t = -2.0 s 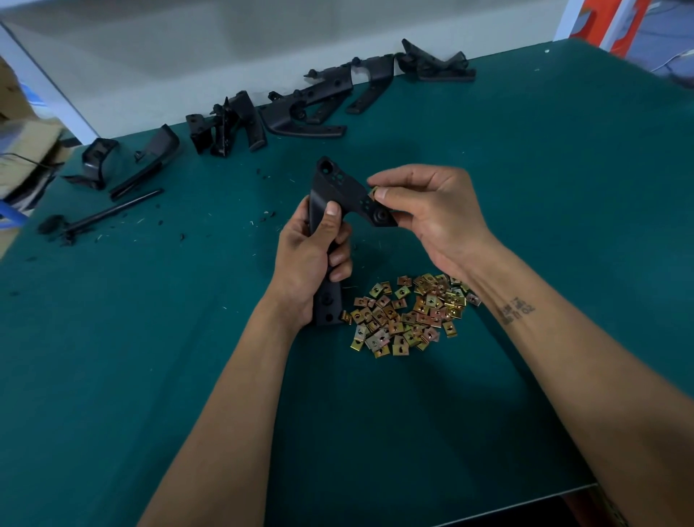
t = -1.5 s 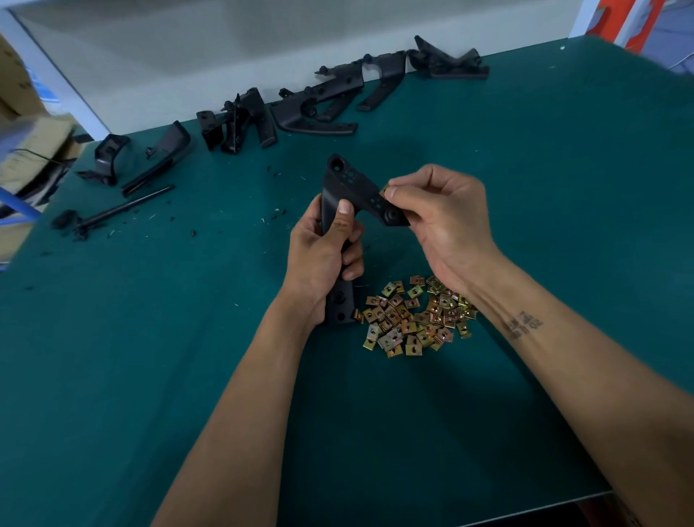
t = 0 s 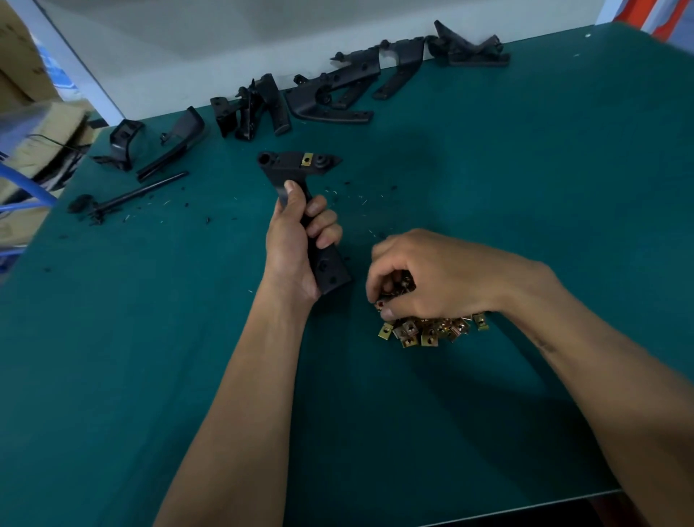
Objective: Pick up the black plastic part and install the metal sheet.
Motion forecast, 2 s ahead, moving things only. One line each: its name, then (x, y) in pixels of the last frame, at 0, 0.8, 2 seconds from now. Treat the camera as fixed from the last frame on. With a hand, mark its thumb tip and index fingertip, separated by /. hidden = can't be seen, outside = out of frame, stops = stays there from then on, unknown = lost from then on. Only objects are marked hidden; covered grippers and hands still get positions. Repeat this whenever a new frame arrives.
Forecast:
black L-shaped plastic part: (297, 196) (316, 190) (381, 202)
brass metal sheet clip: (307, 160) (336, 164) (422, 212)
left hand: (295, 184)/(302, 197) (316, 181)/(318, 198) (389, 207)/(386, 221)
right hand: (374, 312)/(370, 302) (375, 298)/(377, 294) (414, 173)/(417, 162)

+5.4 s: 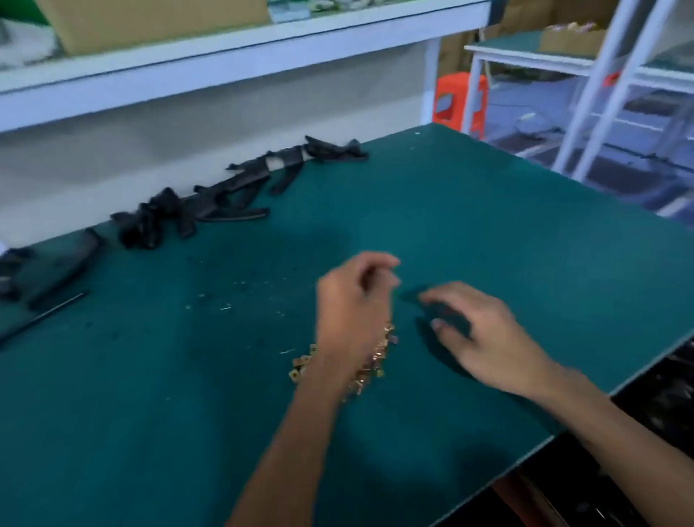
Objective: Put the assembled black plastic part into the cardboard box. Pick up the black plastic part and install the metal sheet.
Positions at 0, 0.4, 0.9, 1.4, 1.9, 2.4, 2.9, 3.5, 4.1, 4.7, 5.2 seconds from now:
black L-shaped plastic part: (217, 211) (217, 211) (223, 213) (184, 280) (182, 305) (231, 296) (233, 290) (244, 287) (240, 286) stops
left hand: (385, 271)/(401, 266) (238, 281)/(249, 294) unknown
right hand: (437, 320)/(421, 300) (269, 249)/(252, 248) (235, 231)/(252, 225) (230, 327)/(238, 305) (309, 342)/(305, 340) (304, 352)/(305, 348) (284, 277)/(287, 265) (287, 273)/(294, 271) (286, 275)/(292, 273) (285, 275)/(284, 272) (283, 277)/(286, 276)

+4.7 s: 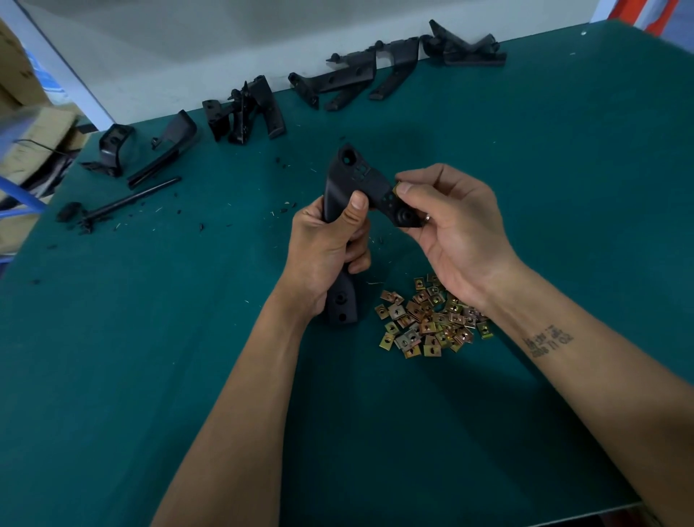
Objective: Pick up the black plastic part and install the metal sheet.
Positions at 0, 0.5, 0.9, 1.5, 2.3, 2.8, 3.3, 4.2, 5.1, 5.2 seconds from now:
black L-shaped plastic part: (345, 196) (345, 194) (343, 195) (342, 197) (334, 201) (336, 202) (336, 202) (341, 201) (369, 211) (368, 212)
yellow-green metal sheet clip: (398, 188) (400, 186) (399, 190) (397, 196) (375, 195) (377, 196) (378, 196) (384, 197) (417, 223) (416, 223)
copper-colored metal sheet clip: hidden hidden hidden hidden hidden hidden (393, 279) (420, 181) (409, 179) (407, 180)
left hand: (365, 192)/(355, 219) (365, 192)/(364, 219) (365, 194)/(369, 217) (363, 196)/(369, 224) (350, 195)/(358, 220) (353, 194)/(360, 220) (353, 196)/(359, 219) (359, 195)/(365, 221) (390, 214)/(389, 237) (390, 214)/(388, 237)
right hand: (398, 193)/(400, 188) (397, 195)/(405, 193) (396, 194)/(406, 196) (406, 184)/(420, 211) (418, 239)/(430, 249) (417, 288)/(417, 284) (391, 275)/(384, 276) (422, 185)/(422, 185) (413, 182)/(418, 170) (410, 184)/(421, 177)

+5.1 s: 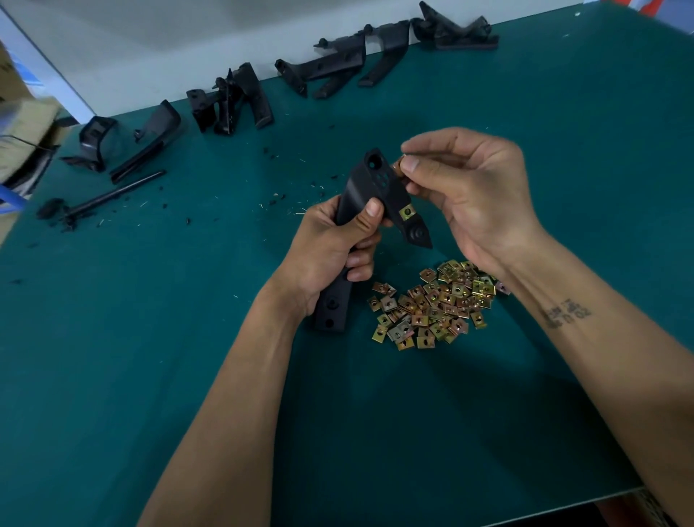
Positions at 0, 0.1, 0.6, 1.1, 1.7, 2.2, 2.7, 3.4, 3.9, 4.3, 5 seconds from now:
black L-shaped plastic part: (358, 201) (357, 202) (356, 202) (353, 200) (296, 191) (310, 190) (328, 195) (331, 204) (331, 202) (325, 201) (327, 211)
yellow-green metal sheet clip: (408, 212) (407, 212) (406, 212) (401, 209) (331, 169) (350, 176) (366, 177) (364, 185) (361, 178) (354, 175) (345, 190)
copper-colored metal sheet clip: (398, 166) (396, 168) (392, 171) (376, 176) (294, 154) (316, 156) (329, 154) (328, 163) (324, 159) (315, 157) (315, 164)
left hand: (379, 204)/(379, 228) (379, 204)/(377, 227) (385, 201)/(375, 226) (374, 202)/(371, 227) (306, 175)/(325, 200) (323, 177)/(340, 202) (361, 198)/(354, 200) (377, 207)/(372, 196) (369, 212)/(370, 207) (360, 199)/(365, 200) (355, 214)/(361, 222)
right hand: (402, 170)/(407, 157) (399, 172)/(411, 164) (393, 176)/(402, 172) (409, 159)/(387, 184) (365, 288)/(375, 282) (381, 256)/(369, 253) (399, 188)/(402, 185) (384, 196)/(385, 182) (392, 212)/(384, 197) (369, 208)/(377, 193) (366, 231)/(371, 209)

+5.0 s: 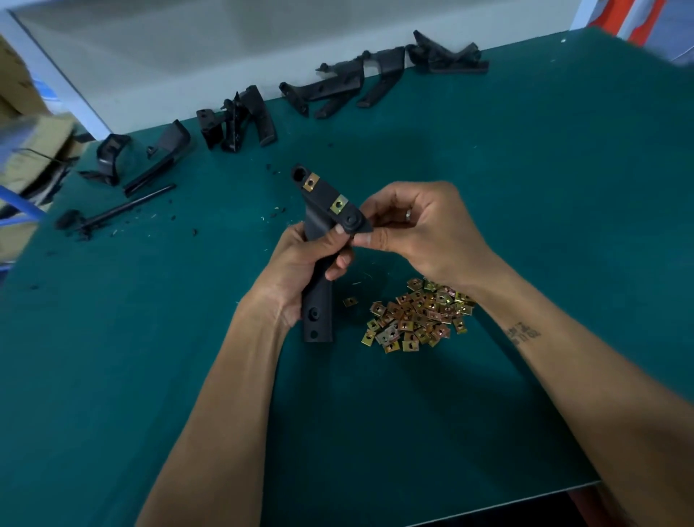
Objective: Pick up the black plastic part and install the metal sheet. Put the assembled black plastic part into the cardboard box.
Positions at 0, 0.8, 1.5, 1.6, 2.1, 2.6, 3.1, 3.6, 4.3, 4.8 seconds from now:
black L-shaped plastic part: (322, 223) (330, 252) (529, 232) (650, 272) outside hidden hidden hidden hidden hidden
black L-shaped plastic part: (388, 75) (388, 75) (388, 75) (388, 75) (388, 75) (388, 75) (388, 75) (388, 75) (378, 78) (371, 106)
yellow-green metal sheet clip: (338, 204) (370, 243) (601, 189) outside hidden hidden hidden hidden hidden hidden
copper-colored metal sheet clip: (311, 181) (349, 216) (545, 159) (687, 202) hidden hidden hidden hidden hidden hidden
left hand: (347, 226)/(352, 234) (355, 258)/(356, 263) (562, 224)/(556, 218) outside/(659, 254) outside outside (245, 216)/(257, 213) (279, 200)/(284, 222) (286, 205)/(290, 225) (283, 202)/(280, 226)
right hand: (357, 242)/(362, 222) (393, 268)/(383, 263) (544, 334)/(515, 364) (654, 365)/(640, 371) outside outside (460, 196)/(445, 194) (357, 110)/(367, 87) (380, 113)/(390, 103) (380, 138)/(387, 136)

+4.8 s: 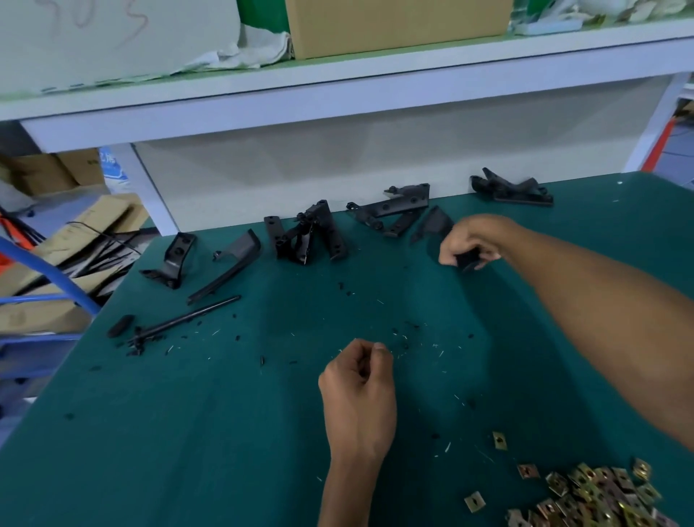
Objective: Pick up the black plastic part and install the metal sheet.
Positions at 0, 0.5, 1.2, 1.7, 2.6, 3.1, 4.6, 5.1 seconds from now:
black L-shaped plastic part: (446, 233) (341, 327) (458, 383) (427, 382) (463, 391) (468, 390) (424, 354) (429, 358)
yellow-green metal sheet clip: hidden hidden hidden hidden (544, 387) (521, 388) (445, 342) (454, 347)
left hand: (378, 346)/(379, 382) (350, 336)/(375, 330) (452, 375)/(441, 393) (456, 393)/(417, 413) (493, 410)/(449, 419) (495, 406)/(449, 412) (440, 362)/(409, 399) (448, 367)/(414, 406)
right hand: (460, 268)/(468, 266) (371, 403)/(374, 370) (489, 445)/(488, 427) (491, 440)/(486, 426) (540, 404)/(537, 381) (519, 388)/(531, 383) (468, 505)/(476, 497) (487, 513)/(498, 516)

